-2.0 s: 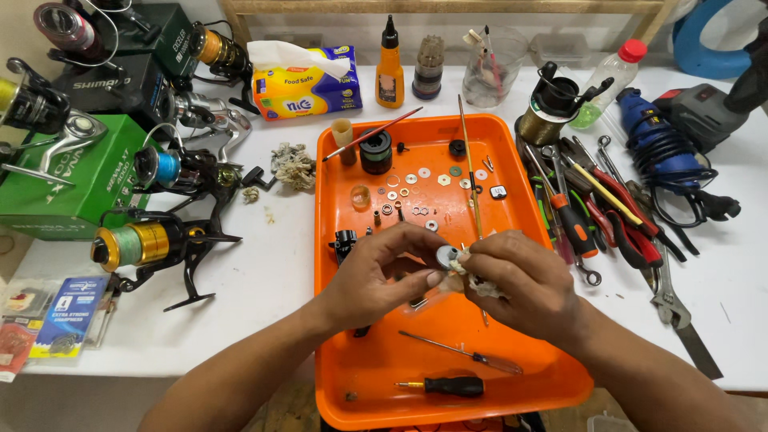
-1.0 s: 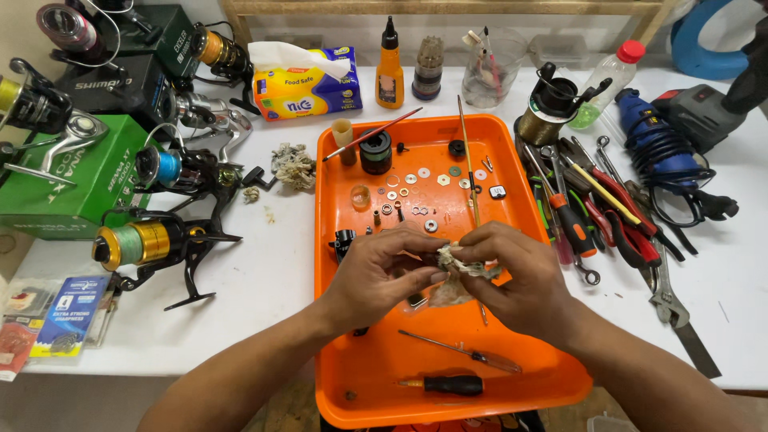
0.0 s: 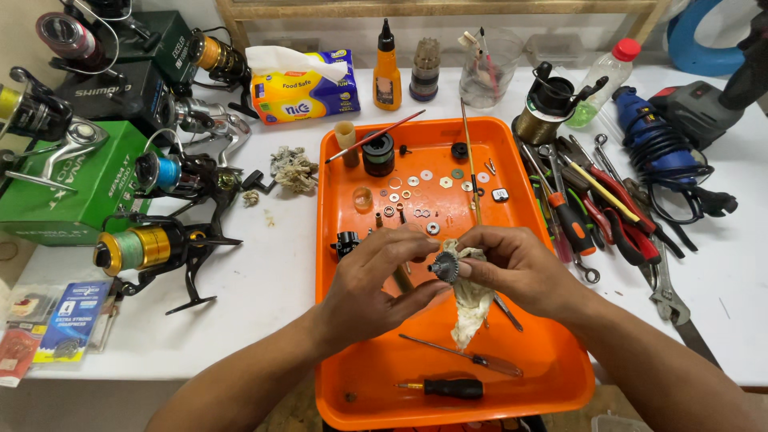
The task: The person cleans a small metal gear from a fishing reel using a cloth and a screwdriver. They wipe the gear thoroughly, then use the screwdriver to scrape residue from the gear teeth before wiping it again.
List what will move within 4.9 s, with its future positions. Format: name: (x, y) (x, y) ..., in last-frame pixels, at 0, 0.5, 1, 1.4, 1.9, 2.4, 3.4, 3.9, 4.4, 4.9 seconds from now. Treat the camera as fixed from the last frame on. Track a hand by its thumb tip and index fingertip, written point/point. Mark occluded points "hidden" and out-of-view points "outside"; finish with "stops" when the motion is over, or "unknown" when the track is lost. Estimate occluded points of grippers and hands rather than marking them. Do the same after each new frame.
small silver metal gear: (445, 266) (443, 266) (449, 262) (442, 266) (420, 260) (423, 265) (425, 266) (428, 271) (434, 274) (427, 261)
stained crumpled cloth: (470, 298) (460, 297) (454, 283) (451, 280) (458, 279) (453, 284) (441, 271) (449, 277) (447, 288) (455, 295)
left hand: (442, 279)/(438, 237) (445, 276)/(453, 250) (437, 271)/(442, 238) (432, 271)/(429, 260) (418, 260)/(408, 274) (422, 267)/(408, 284) (433, 275)/(422, 248) (444, 284)/(439, 258) (436, 285)/(433, 265) (449, 297)/(447, 283)
right hand: (456, 270)/(446, 261) (453, 261)/(433, 257) (459, 265)/(445, 246) (458, 273)/(454, 254) (454, 262)/(450, 247) (459, 258)/(445, 255) (453, 273)/(448, 266) (457, 276)/(458, 275) (452, 287)/(461, 292) (456, 284)/(476, 283)

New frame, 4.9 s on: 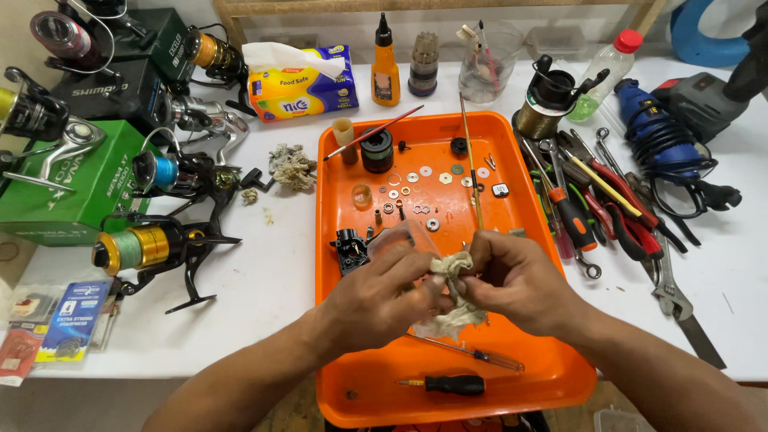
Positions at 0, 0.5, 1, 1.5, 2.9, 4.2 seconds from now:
small silver metal gear: (425, 258) (418, 245) (411, 233) (427, 249) (446, 266) (435, 252)
stained crumpled cloth: (454, 292) (445, 285) (490, 256) (513, 337) stops
left hand: (447, 295)/(445, 281) (438, 288)/(437, 269) (422, 247)/(414, 206) (425, 254)/(429, 233) (437, 267)/(450, 256) (429, 257)/(429, 259)
right hand: (455, 281)/(475, 280) (441, 290)/(460, 301) (500, 236)/(492, 225) (462, 275)/(468, 262) (443, 289)/(464, 272) (458, 245)/(448, 243)

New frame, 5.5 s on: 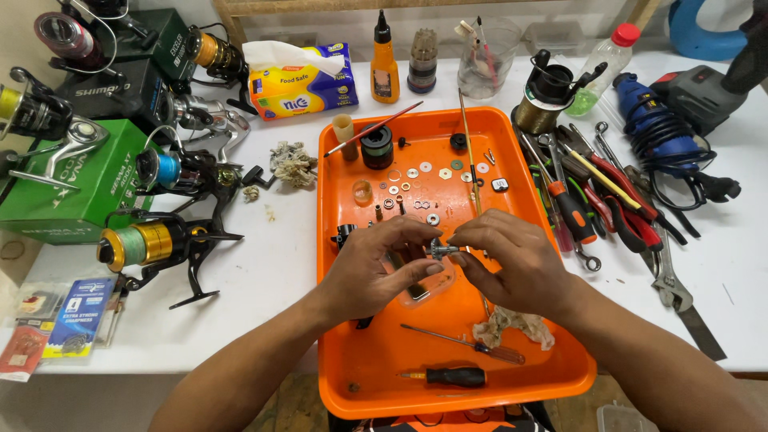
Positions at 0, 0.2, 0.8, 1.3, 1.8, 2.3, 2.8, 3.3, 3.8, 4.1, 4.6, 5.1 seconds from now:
small silver metal gear: (438, 250) (439, 252) (441, 254) (440, 249) (435, 244) (435, 242) (437, 245) (432, 241) (440, 258) (442, 266) (442, 265) (429, 246)
left hand: (438, 266)/(439, 231) (441, 270)/(440, 236) (442, 268)/(444, 237) (437, 265)/(446, 233) (433, 258)/(436, 226) (432, 255)/(437, 226) (434, 259)/(442, 232) (434, 252)/(446, 222) (433, 270)/(446, 242) (435, 274)/(452, 248) (435, 273)/(449, 246) (424, 261)/(433, 227)
right hand: (455, 250)/(444, 242) (453, 254)/(450, 248) (457, 249)/(456, 252) (460, 267)/(457, 250) (458, 231)/(462, 256) (452, 247)/(450, 244) (470, 229)/(458, 230) (461, 257)/(457, 242) (450, 263)/(448, 251) (448, 272)/(447, 262) (450, 273)/(448, 264) (516, 203)/(523, 209)

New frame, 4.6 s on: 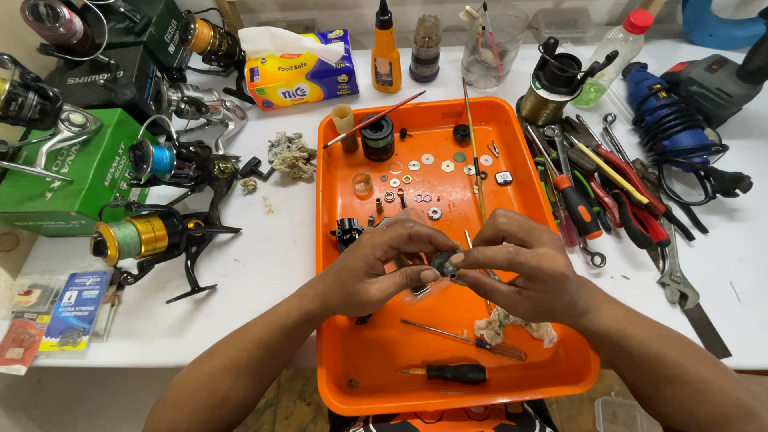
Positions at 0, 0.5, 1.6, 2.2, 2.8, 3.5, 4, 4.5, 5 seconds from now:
small silver metal gear: (445, 263) (432, 243) (338, 163) (390, 196) (401, 228) (406, 228) (425, 268) (416, 246) (428, 255)
stained crumpled cloth: (514, 328) (514, 328) (514, 328) (514, 328) (514, 328) (514, 328) (496, 293) (420, 223) (436, 229)
black and orange screwdriver with gold collar: (445, 372) (445, 372) (445, 372) (444, 377) (482, 270) (519, 255) (545, 271) (488, 212) (494, 230)
left hand: (438, 270)/(453, 242) (426, 258)/(436, 223) (331, 168)/(342, 141) (389, 211)/(393, 180) (402, 242)/(413, 208) (404, 240)/(417, 214) (423, 278)/(438, 265) (416, 256)/(432, 238) (433, 278)/(437, 245)
right hand: (454, 270)/(451, 261) (522, 199)/(530, 205) (457, 250)/(458, 249) (453, 381)/(458, 369) (483, 270)/(466, 258) (516, 267)/(498, 256) (527, 291)/(520, 276) (471, 224)/(455, 198) (472, 238)/(459, 226)

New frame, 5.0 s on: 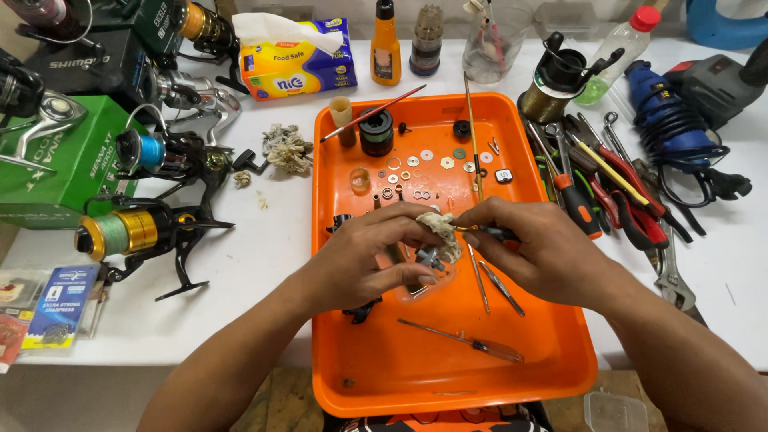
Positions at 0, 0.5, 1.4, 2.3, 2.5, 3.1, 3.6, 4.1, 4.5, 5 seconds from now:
small silver metal gear: (430, 257) (420, 247) (417, 247) (432, 266) (430, 252) (432, 259) (430, 259) (433, 259) (434, 263) (434, 271)
stained crumpled cloth: (439, 230) (436, 225) (434, 225) (497, 300) (522, 324) stops
black and orange screwdriver with gold collar: (497, 232) (508, 231) (509, 227) (516, 281) (520, 281) (510, 253) (535, 232) (548, 220) (533, 220) (516, 223)
left hand: (434, 280)/(439, 247) (424, 262)/(431, 238) (419, 266)/(425, 236) (433, 277)/(444, 257) (428, 267)/(442, 240) (425, 277)/(440, 244) (424, 278)/(436, 246) (424, 266)/(436, 244) (428, 252)/(452, 245) (428, 255)/(451, 255)
right hand: (474, 239)/(460, 227) (491, 240)/(472, 224) (493, 227)/(476, 217) (505, 300)/(505, 289) (493, 316)/(483, 282) (510, 270)/(496, 238) (515, 256)/(506, 219) (564, 239)/(534, 213) (527, 235)/(510, 221) (504, 241)/(489, 227)

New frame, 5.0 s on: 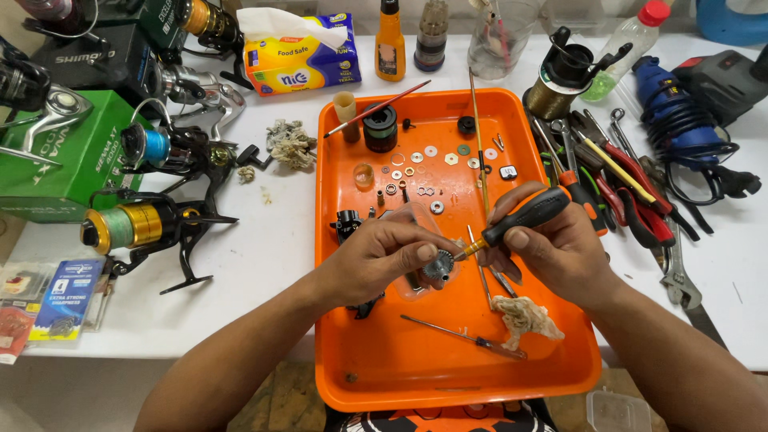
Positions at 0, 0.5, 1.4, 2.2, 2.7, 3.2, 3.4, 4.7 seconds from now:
black and orange screwdriver with gold collar: (521, 218) (514, 223) (509, 222) (496, 221) (499, 222) (500, 224) (501, 224) (509, 259)
right hand: (509, 236)/(494, 223) (503, 236)/(487, 224) (502, 237)/(482, 224) (493, 233)/(469, 228) (497, 233)/(475, 226) (500, 234)/(476, 227) (497, 237)/(476, 229) (456, 256)/(454, 251)

